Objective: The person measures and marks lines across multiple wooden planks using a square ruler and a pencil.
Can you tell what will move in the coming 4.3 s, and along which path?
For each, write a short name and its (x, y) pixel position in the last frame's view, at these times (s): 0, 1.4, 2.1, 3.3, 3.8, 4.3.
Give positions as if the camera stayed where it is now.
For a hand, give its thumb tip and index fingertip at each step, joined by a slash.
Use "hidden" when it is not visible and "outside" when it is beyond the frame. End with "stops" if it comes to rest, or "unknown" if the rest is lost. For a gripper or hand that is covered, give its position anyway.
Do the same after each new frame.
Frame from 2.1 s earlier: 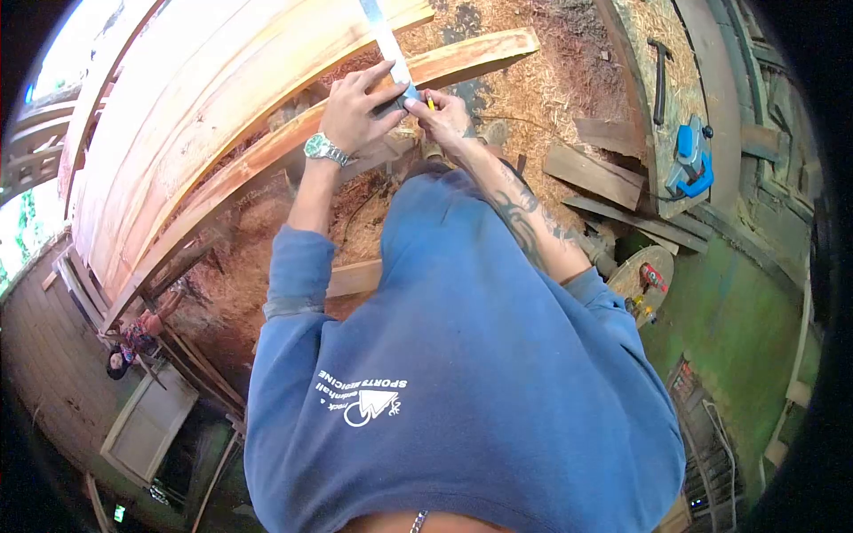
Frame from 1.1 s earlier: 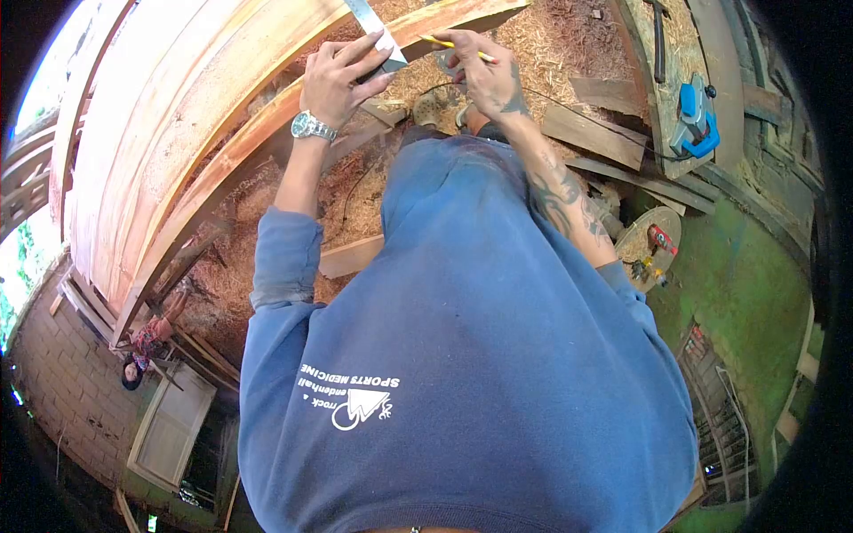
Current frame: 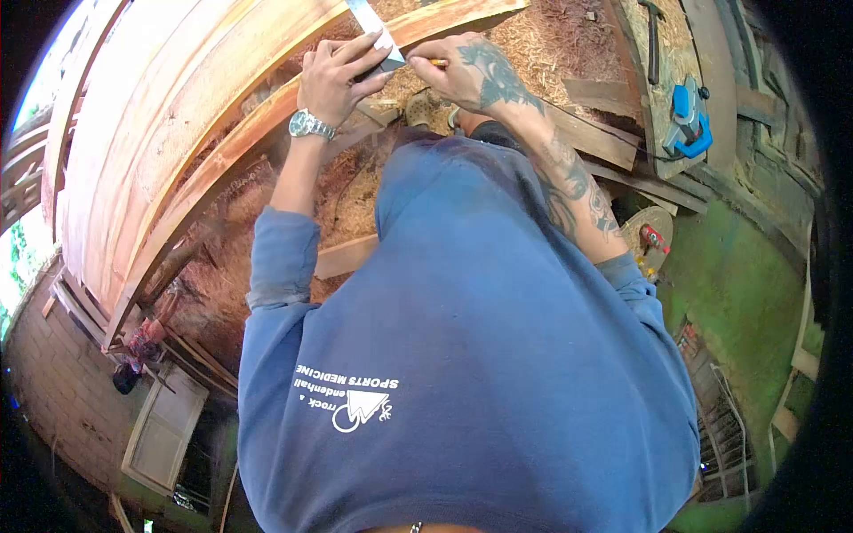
metal try square with black handle: (376, 29) (375, 38) (375, 38) (375, 33) (372, 24) (353, 12)
yellow pencil: (435, 61) (432, 50) (433, 53) (425, 38) (413, 61) (402, 81)
left hand: (385, 79)/(387, 50) (383, 81)/(384, 52) (380, 79)/(382, 52) (386, 79)/(386, 51) (389, 77)/(386, 52) (332, 22)/(325, 10)
right hand: (413, 60)/(414, 54) (414, 48)/(413, 43) (410, 48)/(407, 36) (403, 36)/(400, 31) (413, 57)/(437, 64) (372, 74)/(368, 83)

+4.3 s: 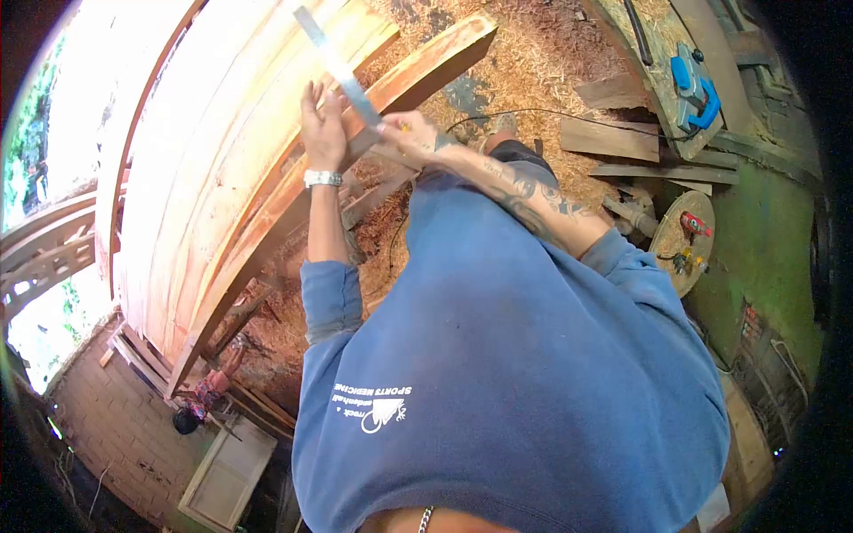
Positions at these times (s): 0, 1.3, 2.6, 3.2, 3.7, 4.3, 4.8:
metal try square with black handle: (346, 77) (382, 76) stops
yellow pencil: (404, 128) (571, 65) (483, 9) (469, 19) (470, 20) (470, 20) (485, 18)
left hand: (331, 90)/(325, 80) (400, 63)/(393, 60) (396, 68)/(390, 67) stops
right hand: (375, 127)/(376, 136) (552, 66)/(542, 64) (461, 20)/(460, 21) (449, 30)/(450, 31) (450, 34)/(448, 33) (449, 35)/(448, 33) (460, 25)/(459, 39)

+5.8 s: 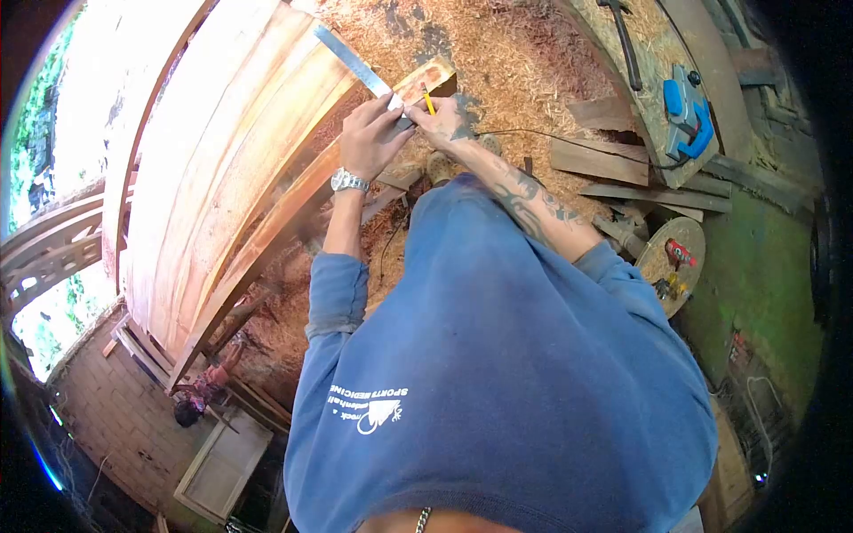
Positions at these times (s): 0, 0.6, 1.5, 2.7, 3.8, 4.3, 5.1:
yellow pencil: (428, 100) (430, 99) (422, 102) (406, 99) (413, 85) (403, 88) hidden
right hand: (406, 108)/(410, 116) (408, 107)/(413, 111) (402, 110)/(406, 113) (384, 96)/(383, 91) (395, 90)/(392, 87) (388, 92)/(384, 88) (407, 109)/(414, 123)

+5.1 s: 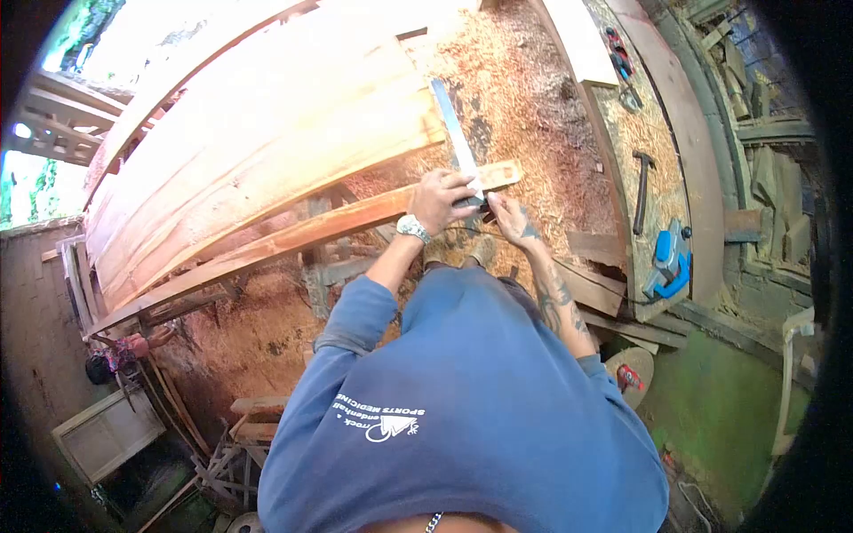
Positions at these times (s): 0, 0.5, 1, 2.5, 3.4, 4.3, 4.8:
metal try square with black handle: (461, 149) (562, 173) (592, 169) hidden outside outside outside
wide pale wooden plank: (233, 120) (233, 120) (233, 120) (233, 120) (237, 51) outside outside
left hand: (473, 208)/(471, 193) (468, 193)/(461, 168) (463, 148)/(459, 151) (381, 89)/(358, 96) (408, 29)/(411, 36) outside outside
right hand: (489, 194)/(482, 207) (554, 220)/(547, 225) (590, 214)/(583, 216) outside outside outside outside

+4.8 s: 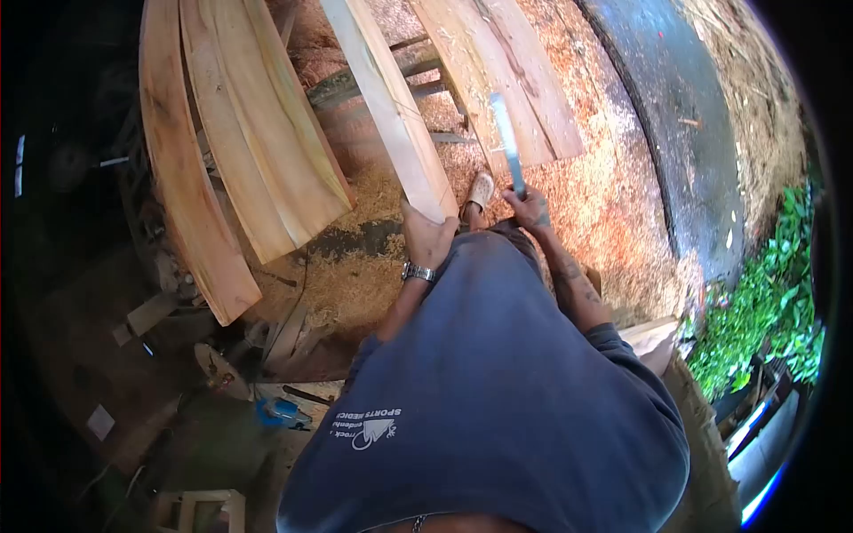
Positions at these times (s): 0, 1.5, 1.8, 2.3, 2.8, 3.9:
metal try square with black handle: (509, 149) (408, 227) (401, 226) (405, 229) stops
wide pale wooden plank: (389, 93) (389, 115) stops
left hand: (451, 216)/(419, 195) (480, 225)/(435, 221) (465, 226)/(439, 218) stops
right hand: (503, 192)/(508, 193) (461, 227)/(457, 209) (453, 225)/(449, 206) (455, 221)/(453, 209) (455, 220)/(445, 207) (460, 189)/(454, 199)

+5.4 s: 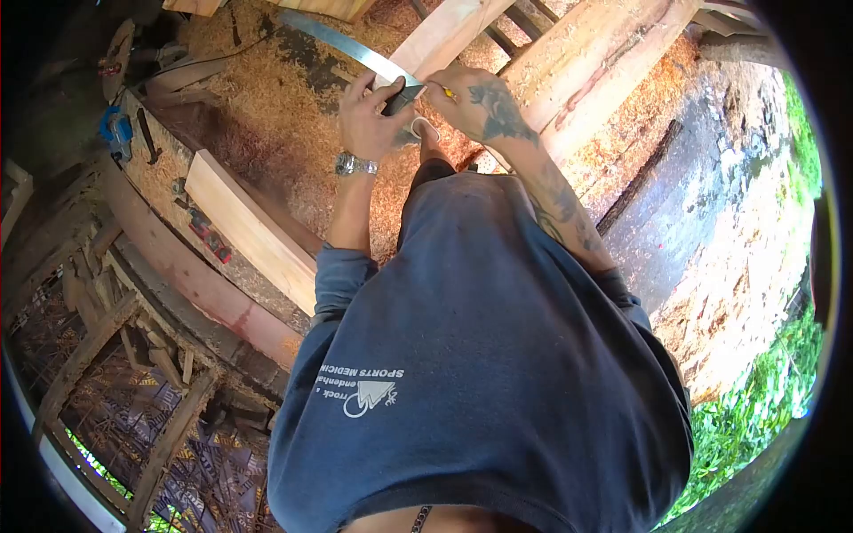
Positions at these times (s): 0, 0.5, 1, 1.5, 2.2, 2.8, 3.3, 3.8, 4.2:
metal try square with black handle: (367, 57) (361, 54) (361, 51) (374, 34) outside outside stops
yellow pencil: (446, 92) (433, 83) (425, 75) (502, 100) (550, 117) (525, 12) outside outside (534, 6)
left hand: (409, 108)/(399, 81) (412, 106)/(396, 83) (410, 107)/(396, 83) (426, 93)/(417, 64) (482, 34)/(472, 8) stops
right hand: (432, 83)/(427, 74) (419, 76)/(414, 69) (419, 76)/(416, 69) (489, 93)/(487, 92) (543, 100)/(535, 103) (517, 0)/outside outside outside (532, 1)/(522, 3)

